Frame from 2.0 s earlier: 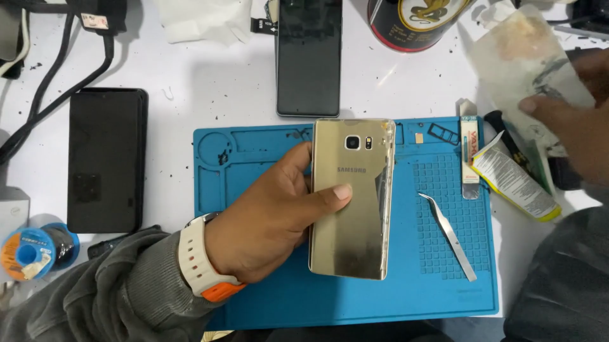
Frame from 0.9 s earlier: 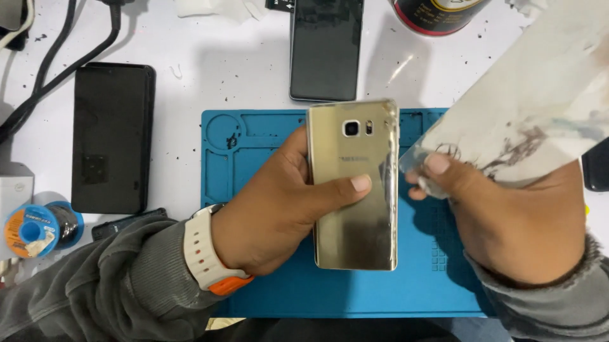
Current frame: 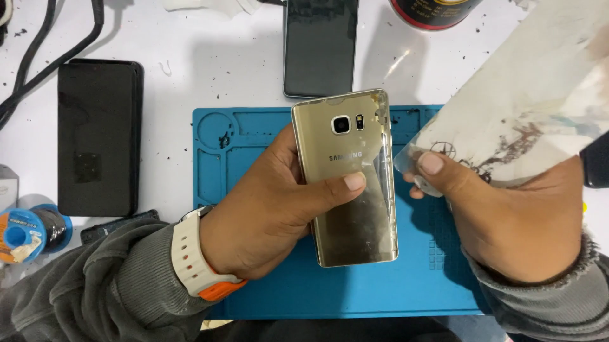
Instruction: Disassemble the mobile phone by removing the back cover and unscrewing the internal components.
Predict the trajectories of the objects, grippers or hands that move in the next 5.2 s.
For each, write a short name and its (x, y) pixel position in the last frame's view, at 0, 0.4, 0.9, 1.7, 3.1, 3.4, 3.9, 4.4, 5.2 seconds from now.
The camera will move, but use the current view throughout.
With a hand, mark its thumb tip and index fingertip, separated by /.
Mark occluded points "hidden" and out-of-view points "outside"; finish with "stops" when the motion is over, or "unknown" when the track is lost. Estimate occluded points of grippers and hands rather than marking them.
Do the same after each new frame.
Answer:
gold Samsung phone: (346, 179) (344, 179) (347, 193) (339, 184) (347, 213) (347, 214) (350, 224) (338, 243) (321, 257)
phone back cover, gold outside and black inside: (346, 179) (344, 179) (347, 193) (339, 184) (347, 213) (347, 214) (350, 224) (338, 243) (321, 257)
stained translucent plastic sheet: (525, 100) (523, 103) (520, 102) (513, 108) (494, 84) (497, 84) (486, 75) (468, 82) (442, 102)
left hand: (357, 181)/(352, 123) (361, 181)/(354, 125) (369, 196)/(375, 128) (359, 187)/(368, 124) (364, 219)/(380, 162) (364, 217)/(380, 162) (365, 202)/(387, 164) (364, 221)/(385, 185) (334, 161)/(360, 261)
right hand: (420, 149)/(426, 150) (412, 157)/(421, 162) (395, 167)/(462, 132) (391, 175)/(402, 156) (387, 143)/(406, 174) (387, 150)/(403, 174) (397, 150)/(399, 164) (384, 172)/(393, 185) (376, 193)/(372, 188)

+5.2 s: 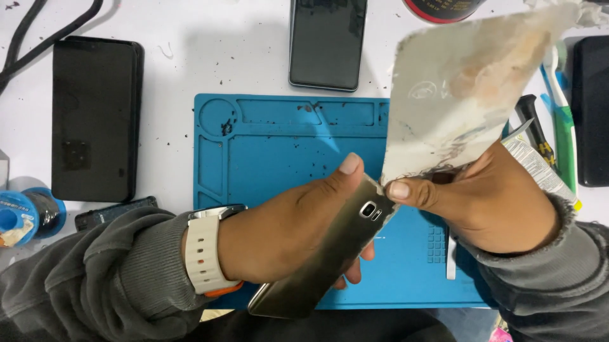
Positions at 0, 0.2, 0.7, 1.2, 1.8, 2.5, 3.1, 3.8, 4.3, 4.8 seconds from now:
gold Samsung phone: (333, 249) (330, 255) (329, 258) (330, 262) (389, 154) (393, 195) (378, 177) (376, 202) (361, 218) (352, 228)
phone back cover, gold outside and black inside: (333, 249) (330, 255) (329, 258) (330, 262) (388, 157) (393, 197) (378, 179) (376, 202) (361, 218) (352, 228)
stained translucent plastic sheet: (462, 95) (464, 93) (470, 109) (452, 91) (551, 56) (495, 83) (485, 81) (517, 86) (508, 85) (468, 93)
left hand: (351, 151)/(370, 254) (356, 161)/(366, 266) (357, 161)/(360, 267) (353, 158)/(373, 271) (354, 154)/(371, 126) (383, 196)/(389, 169) (361, 159)/(366, 126) (358, 159)/(359, 99) (370, 195)/(383, 126) (373, 191)/(389, 176)
right hand: (390, 185)/(384, 181) (383, 187)/(382, 187) (381, 189)/(393, 197) (380, 191)/(377, 181) (484, 106)/(444, 101) (430, 171)/(443, 153) (422, 168)/(428, 160) (418, 156)/(420, 166) (410, 155)/(417, 186) (434, 134)/(426, 156)

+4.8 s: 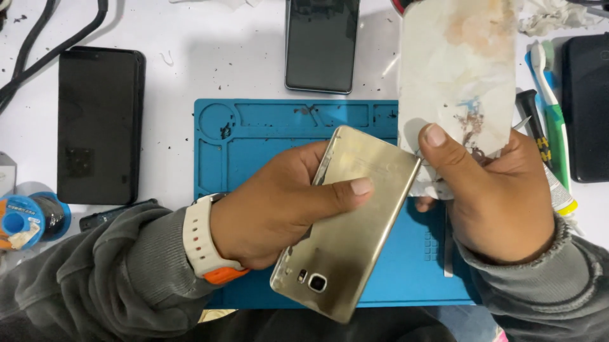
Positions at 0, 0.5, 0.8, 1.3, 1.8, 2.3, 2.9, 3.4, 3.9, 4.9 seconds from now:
gold Samsung phone: (347, 223) (349, 256) (349, 257) (350, 262) (351, 272) (364, 284) (437, 169) (388, 163) (400, 206) (377, 221)
phone back cover, gold outside and black inside: (347, 223) (349, 257) (349, 258) (350, 263) (351, 273) (364, 284) (437, 172) (389, 165) (399, 208) (367, 221)
stained translucent plastic sheet: (457, 90) (411, 109) (406, 112) (399, 116) (393, 127) (389, 129) (544, 61) (491, 86) (434, 99) (456, 87)
left hand: (366, 185)/(383, 173) (379, 232)/(402, 210) (380, 239)/(400, 218) (379, 251)/(399, 227) (381, 261)/(401, 233) (391, 275)/(428, 231) (327, 130)/(338, 134) (296, 117)/(313, 98) (325, 136)/(347, 123) (395, 266)/(343, 122)
right hand: (425, 131)/(419, 152) (398, 165)/(383, 135) (394, 165)/(373, 134) (391, 175)/(378, 179) (386, 184)/(364, 180) (378, 190)/(359, 185) (510, 95)/(485, 101) (468, 131)/(461, 106) (417, 144)/(396, 116) (425, 128)/(426, 90)

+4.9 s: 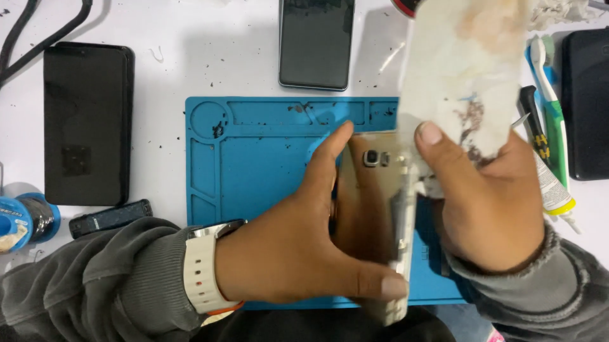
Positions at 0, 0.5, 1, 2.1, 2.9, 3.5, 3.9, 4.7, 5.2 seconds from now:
gold Samsung phone: (379, 226) (382, 213) (400, 191) (390, 130) stops
phone back cover, gold outside and black inside: (368, 223) (328, 200) (329, 187) (326, 173) (360, 150) (390, 146) (389, 146) (366, 195) (370, 191)
stained translucent plastic sheet: (462, 85) (454, 96) (451, 91) (464, 83) (511, 65) stops
left hand: (399, 274)/(343, 120) (359, 233)/(342, 117) (345, 184)/(376, 145) (326, 154)/(316, 105) (335, 181)/(319, 66) (345, 166)/(370, 150) (335, 175)/(379, 156) (327, 157)/(332, 178) (329, 165)/(353, 154)
right hand: (428, 128)/(428, 88) (423, 139)/(428, 89) (430, 137)/(431, 118) (463, 113)/(465, 134) (410, 165)/(429, 89) (398, 173)/(391, 119) (394, 178)/(388, 131) (377, 224)/(363, 178) (380, 218)/(365, 176)

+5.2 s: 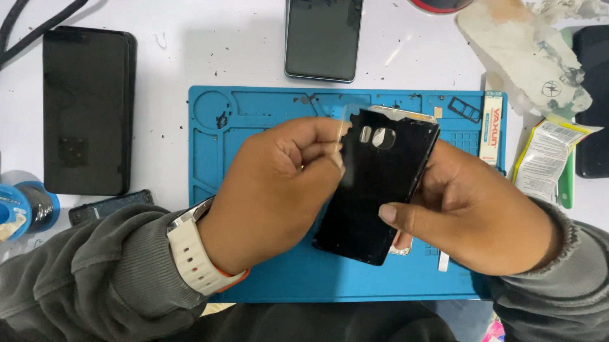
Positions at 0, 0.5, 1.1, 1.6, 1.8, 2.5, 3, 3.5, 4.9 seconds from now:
phone back cover, gold outside and black inside: (375, 185) (368, 194) (365, 200) (365, 200) (366, 198) (365, 196) (363, 199) (363, 202) (367, 194)
left hand: (334, 158)/(358, 148) (321, 160)/(328, 179) (331, 149)/(356, 137) (327, 149)/(352, 136) (329, 156)/(366, 133) (334, 152)/(363, 128) (333, 151)/(360, 130) (332, 150)/(368, 145) (338, 144)/(374, 144)
right hand: (384, 213)/(369, 171) (381, 217)/(361, 179) (380, 223)/(375, 203) (379, 222)/(354, 165) (381, 220)/(359, 159) (380, 219)/(356, 158) (378, 221)/(356, 160) (375, 225)/(351, 165) (379, 223)/(356, 156)

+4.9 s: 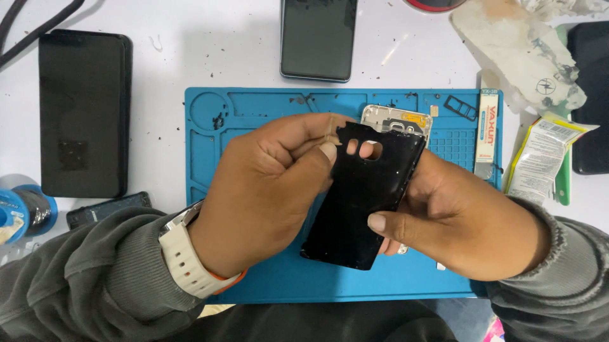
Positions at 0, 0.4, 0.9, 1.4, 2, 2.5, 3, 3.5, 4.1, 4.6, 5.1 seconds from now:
phone back cover, gold outside and black inside: (363, 193) (366, 190) (360, 197) (360, 196) (359, 196) (360, 194) (359, 195) (359, 195) (334, 171) (336, 150) (382, 202)
curved metal tweezers: (441, 266) (441, 266) (441, 266) (441, 266) (441, 266) (441, 266) (441, 266) (441, 266) (441, 266) (454, 230) (515, 110)
left hand: (332, 143)/(368, 143) (337, 147)/(366, 112) (330, 136)/(357, 143) (344, 155)/(365, 137) (327, 144)/(362, 141) (331, 140)/(370, 147) (320, 117)/(362, 124) (330, 139)/(362, 144) (304, 113)/(328, 89) (319, 110)/(314, 86) (361, 201)/(399, 148)
right hand: (375, 222)/(352, 155) (377, 218)/(360, 165) (373, 229)/(353, 171) (369, 224)/(356, 185) (372, 224)/(350, 158) (374, 219)/(353, 166) (372, 222)/(347, 149) (372, 223)/(348, 154) (382, 181)/(419, 86) (442, 205)/(481, 222) (526, 125)/(509, 88)

